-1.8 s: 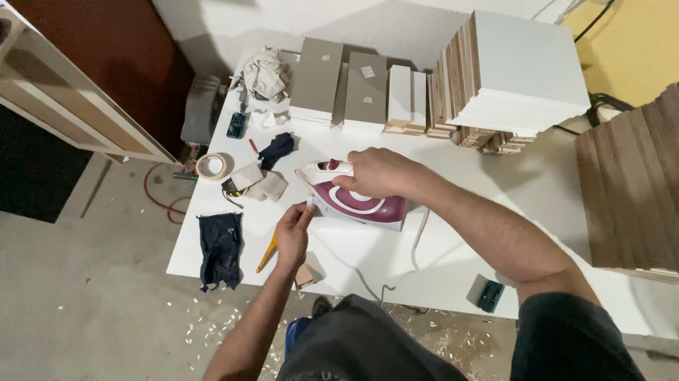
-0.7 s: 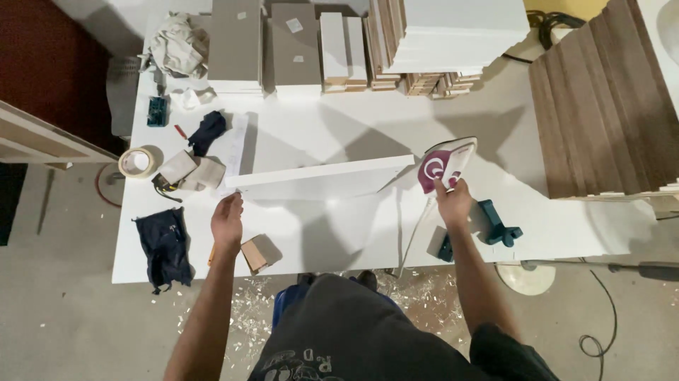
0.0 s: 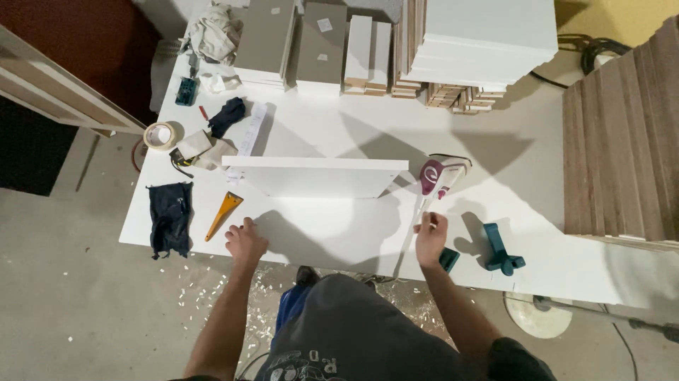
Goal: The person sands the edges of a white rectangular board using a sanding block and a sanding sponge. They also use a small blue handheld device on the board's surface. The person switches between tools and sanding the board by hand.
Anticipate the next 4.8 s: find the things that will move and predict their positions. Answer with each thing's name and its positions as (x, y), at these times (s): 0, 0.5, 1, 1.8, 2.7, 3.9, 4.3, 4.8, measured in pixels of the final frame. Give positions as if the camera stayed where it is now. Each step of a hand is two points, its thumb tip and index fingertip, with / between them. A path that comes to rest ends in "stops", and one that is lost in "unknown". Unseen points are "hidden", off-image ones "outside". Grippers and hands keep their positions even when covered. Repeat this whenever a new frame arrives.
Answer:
small wooden sanding block: (278, 237) (318, 226) (381, 210) (318, 159) (292, 156) (324, 166) (226, 164) (239, 167)
left hand: (260, 239)/(249, 227) (255, 213)/(247, 214) (279, 200)/(261, 197) (274, 175)/(260, 166) (277, 177)/(265, 168) stops
right hand: (428, 213)/(431, 215) (333, 252)/(336, 249) (384, 233)/(382, 191) (324, 176)/(333, 156) (301, 175)/(311, 154) (332, 180)/(335, 156) (243, 176)/(246, 152) (255, 178)/(258, 153)

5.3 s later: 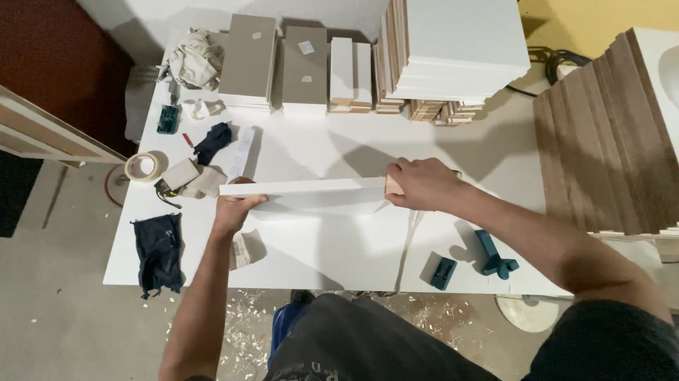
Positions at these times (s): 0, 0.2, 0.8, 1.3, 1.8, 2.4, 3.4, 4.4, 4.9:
small wooden sanding block: (393, 185) (409, 178) (305, 181) (230, 193) (340, 190) (390, 182) (281, 188) (404, 222) (444, 233)
left hand: (268, 197)/(256, 187) (267, 198)/(254, 190) (272, 200)/(257, 189) (262, 198)/(251, 183) (269, 200)/(258, 190) (264, 200)/(252, 189) (274, 199)/(260, 187) (270, 201)/(253, 186) (259, 199)/(242, 184)
right hand: (391, 196)/(396, 175) (404, 193)/(412, 170) (302, 197)/(304, 176) (225, 204)/(224, 178) (339, 202)/(339, 176) (386, 197)/(389, 175) (280, 202)/(279, 179) (434, 236)/(438, 230) (499, 243)/(480, 244)

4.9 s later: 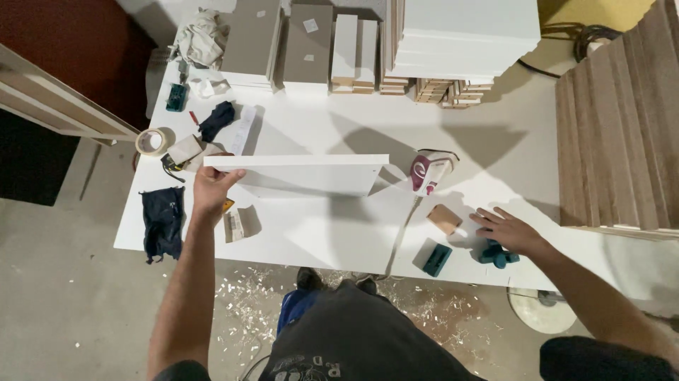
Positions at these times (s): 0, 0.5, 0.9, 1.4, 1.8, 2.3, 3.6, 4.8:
white rectangular board: (299, 174) (298, 175) (308, 172) (290, 180) (301, 179) (299, 177) (284, 178) (300, 176)
teal edge-band end cutter with knob: (496, 253) (421, 227) (221, 202) (188, 186) (198, 167) (208, 165) (158, 145) (378, 158)
left hand: (247, 174)/(232, 159) (244, 171)/(234, 161) (236, 175)/(227, 171) (220, 179)/(215, 171) (237, 184)/(232, 171) (182, 151)/(201, 161) (175, 106)/(208, 103) (386, 144)/(377, 146)
right hand: (500, 234)/(480, 234) (435, 236)/(437, 220) (247, 211)/(246, 188) (218, 197)/(224, 179) (231, 181)/(226, 158) (236, 180)/(242, 159) (324, 177)/(338, 163) (366, 173)/(374, 180)

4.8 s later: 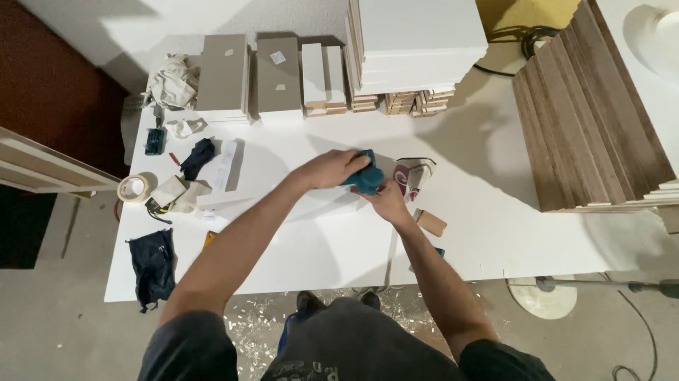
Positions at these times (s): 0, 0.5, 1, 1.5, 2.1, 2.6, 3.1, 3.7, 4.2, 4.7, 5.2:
white rectangular board: (292, 201) (279, 202) (283, 200) (281, 198) (303, 212) (318, 251) (323, 244) (314, 245) stops
teal edge-band end cutter with knob: (366, 174) (369, 174) (374, 174) (472, 239) (483, 237) stops
small dark teal edge trimmer: (439, 252) (439, 252) (439, 252) (439, 252) (439, 252) (439, 252) (439, 252) (431, 256) (309, 334) (250, 318) (258, 317)
left hand: (372, 159)/(363, 162) (352, 189)/(349, 168) (353, 193)/(351, 166) (347, 188)/(347, 156) (263, 225)/(265, 212) (302, 299)/(300, 284) (208, 250)/(205, 247) (316, 276)/(330, 258) (312, 287)/(330, 263) stops
right hand: (356, 189)/(365, 195) (393, 151)/(373, 158) (358, 158)/(365, 154) (481, 230)/(478, 226) (507, 229)/(528, 234) (334, 287)/(325, 285) (332, 291)/(333, 297) (428, 259)/(450, 254) (314, 332)/(325, 329) (258, 315)/(262, 316) (268, 311)/(275, 314)

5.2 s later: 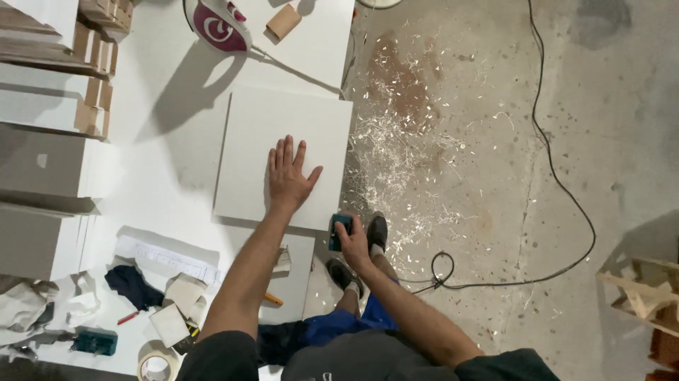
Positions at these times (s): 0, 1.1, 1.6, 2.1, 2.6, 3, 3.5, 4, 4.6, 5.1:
small wooden sanding block: (283, 22) (283, 22) (279, 30) (364, 156) (346, 245) (360, 246) (367, 239) (356, 252) (352, 238) (350, 226)
folded piece of sandpaper: (282, 260) (282, 260) (278, 259) (274, 258) (270, 257) (313, 239) (326, 233) (344, 233) (353, 240) (362, 235)
small dark teal edge trimmer: (339, 232) (337, 44) (316, 47) stops
left hand: (323, 168)/(303, 143) (325, 164)/(309, 139) (320, 161)/(305, 135) (318, 165)/(304, 145) (257, 258)/(256, 247) (304, 254)/(304, 254) (314, 243)/(310, 234) (341, 263)/(345, 259) (351, 283)/(357, 278) (358, 272)/(365, 258)
right hand: (337, 222)/(341, 217) (339, 48)/(340, 37) (271, 18)/(276, 16) (361, 164)/(361, 153) (343, 254)/(340, 242) (374, 255)/(345, 237) (371, 254)/(362, 219) (340, 266)/(344, 226) (343, 254)/(343, 216) (349, 247)/(346, 210)

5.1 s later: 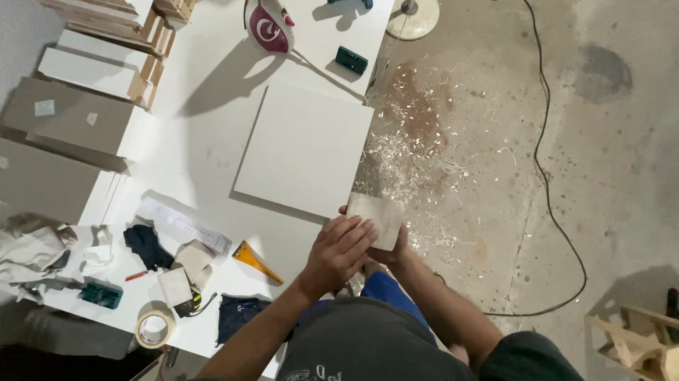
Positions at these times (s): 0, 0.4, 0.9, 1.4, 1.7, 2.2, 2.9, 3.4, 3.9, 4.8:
small wooden sanding block: (362, 217) (361, 209) (349, 211) (345, 214) hidden hidden hidden (348, 215) (354, 191) (366, 147)
folded piece of sandpaper: (376, 220) (364, 216) (352, 212) (348, 213) (344, 210) (364, 209) (386, 208) (348, 213) (364, 162) (367, 144)
left hand: (372, 245)/(380, 231) (358, 243)/(356, 223) (357, 222)/(357, 202) (351, 223)/(353, 210) (346, 219)/(354, 209) (349, 219)/(353, 212) (344, 145)/(330, 130) (344, 153)/(333, 132) (347, 156)/(338, 134) (346, 157)/(338, 134)
right hand: (361, 233)/(361, 201) (364, 229)/(360, 197) (356, 227)/(360, 205) (354, 237)/(352, 208) (355, 243)/(345, 205) (348, 229)/(344, 206) (381, 207)/(380, 193) (340, 223)/(344, 215) (354, 176)/(355, 167) (360, 145)/(358, 144)

